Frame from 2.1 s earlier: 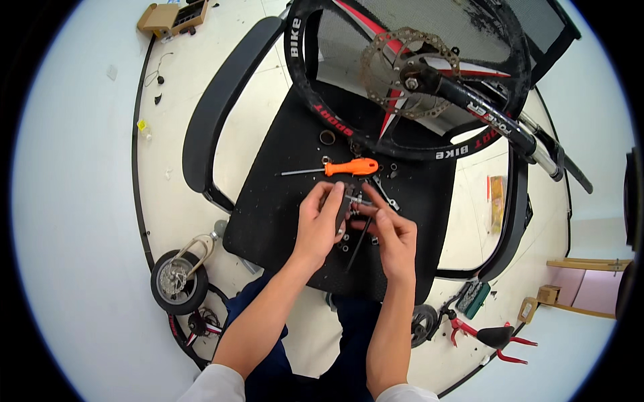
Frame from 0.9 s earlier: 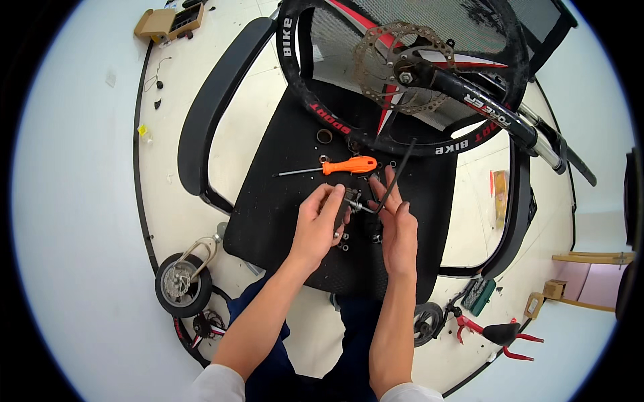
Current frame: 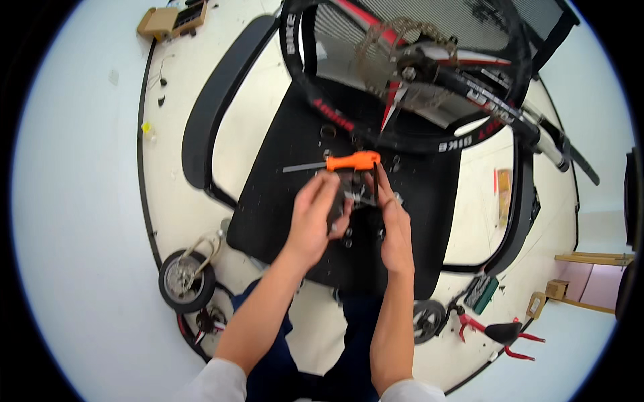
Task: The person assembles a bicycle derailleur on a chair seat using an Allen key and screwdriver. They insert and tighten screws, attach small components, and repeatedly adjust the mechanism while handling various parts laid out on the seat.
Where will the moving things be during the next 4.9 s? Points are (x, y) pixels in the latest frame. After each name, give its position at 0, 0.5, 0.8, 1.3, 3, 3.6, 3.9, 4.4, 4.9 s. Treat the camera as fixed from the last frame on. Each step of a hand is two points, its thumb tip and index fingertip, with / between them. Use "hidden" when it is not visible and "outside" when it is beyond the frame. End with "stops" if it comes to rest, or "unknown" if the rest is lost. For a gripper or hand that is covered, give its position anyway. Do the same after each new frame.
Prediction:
black L-shaped Allen key: (375, 184) (381, 193) (387, 211) (398, 183) (373, 186) (368, 183) (367, 182) (352, 226) (328, 209)
black derailleur bracket: (337, 204) (326, 211) (325, 209) (328, 200) (330, 216) (343, 221) (343, 219) (320, 215) (293, 208)
silver bolt with washers: hidden hidden hidden hidden (334, 231) (330, 232) (328, 232) (324, 233) (297, 219)
left hand: (328, 181)/(344, 189) (320, 172)/(332, 184) (321, 176)/(333, 177) (328, 181)/(333, 182) (339, 186)/(343, 184) (344, 186)/(354, 199) (344, 186)/(350, 199) (311, 175)/(333, 183) (281, 168)/(307, 178)
right hand: (388, 198)/(376, 173) (382, 198)/(365, 197) (366, 207)/(357, 203) (412, 202)/(415, 192) (363, 190)/(357, 196) (357, 193)/(351, 197) (359, 193)/(350, 195) (348, 197)/(358, 175) (341, 207)/(350, 194)

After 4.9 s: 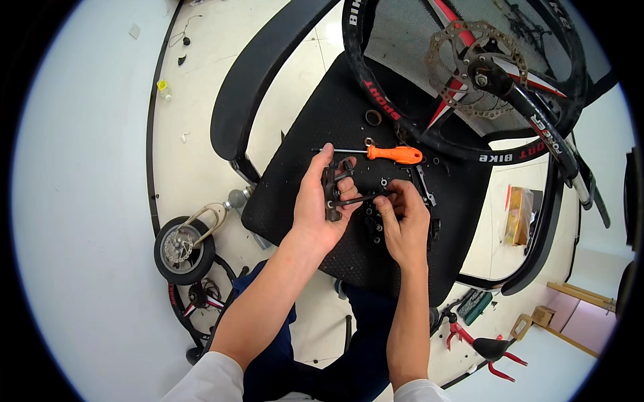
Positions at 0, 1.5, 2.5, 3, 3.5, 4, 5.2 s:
black L-shaped Allen key: (364, 198) (399, 203) (400, 183) (385, 219) (397, 231) (382, 201) (398, 268)
black derailleur bracket: (331, 191) (371, 203) (375, 204) (370, 201) (382, 203) (352, 188) (370, 202)
silver bolt with washers: (333, 204) hidden (371, 225) (367, 218) (363, 211) (358, 203) (378, 218)
left hand: (325, 145)/(352, 161) (384, 164)/(385, 182) (379, 158)/(388, 177) (379, 156)/(386, 174) (405, 182)/(401, 187) (346, 143)/(366, 163) (369, 155)/(384, 170)
right hand: (379, 198)/(389, 186) (422, 231)/(399, 201) (436, 217)/(392, 199) (423, 214)/(381, 199) (406, 200)/(411, 180) (386, 230)/(379, 204) (435, 229)/(386, 225)

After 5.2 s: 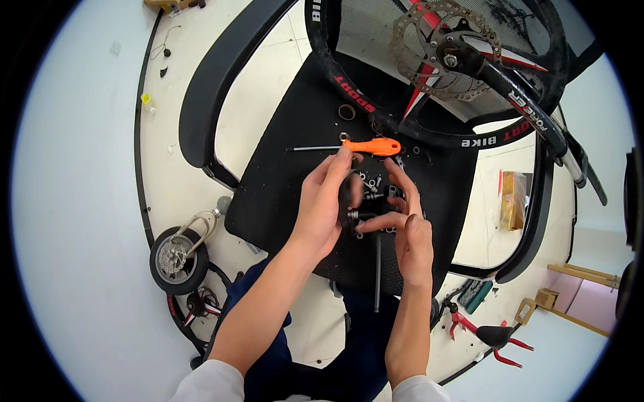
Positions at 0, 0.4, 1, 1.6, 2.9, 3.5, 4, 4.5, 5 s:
black L-shaped Allen key: (378, 263) (373, 182) (388, 186) (376, 201) (401, 187) (381, 207) (360, 170) (386, 206) (373, 246)
black derailleur bracket: (345, 198) (329, 196) (352, 202) (345, 194) (358, 207) (345, 196) (336, 193) (349, 203) (329, 187)
silver bolt with washers: (353, 214) (338, 217) (356, 225) (355, 207) (359, 227) (352, 217) (346, 207) (363, 221) (351, 202)
left hand: (339, 150)/(359, 165) (314, 145)/(351, 160) (350, 153)/(372, 170) (335, 147)/(358, 159) (364, 161)/(377, 173) (344, 150)/(364, 164) (329, 144)/(349, 160) (353, 161)/(362, 162) (313, 139)/(341, 154)
right hand: (412, 221)/(365, 220) (404, 208)/(379, 184) (397, 212)/(382, 181) (404, 203)/(385, 177) (436, 224)/(381, 187) (392, 206)/(369, 186) (410, 203)/(370, 185) (386, 198)/(385, 193) (379, 218)/(365, 205)

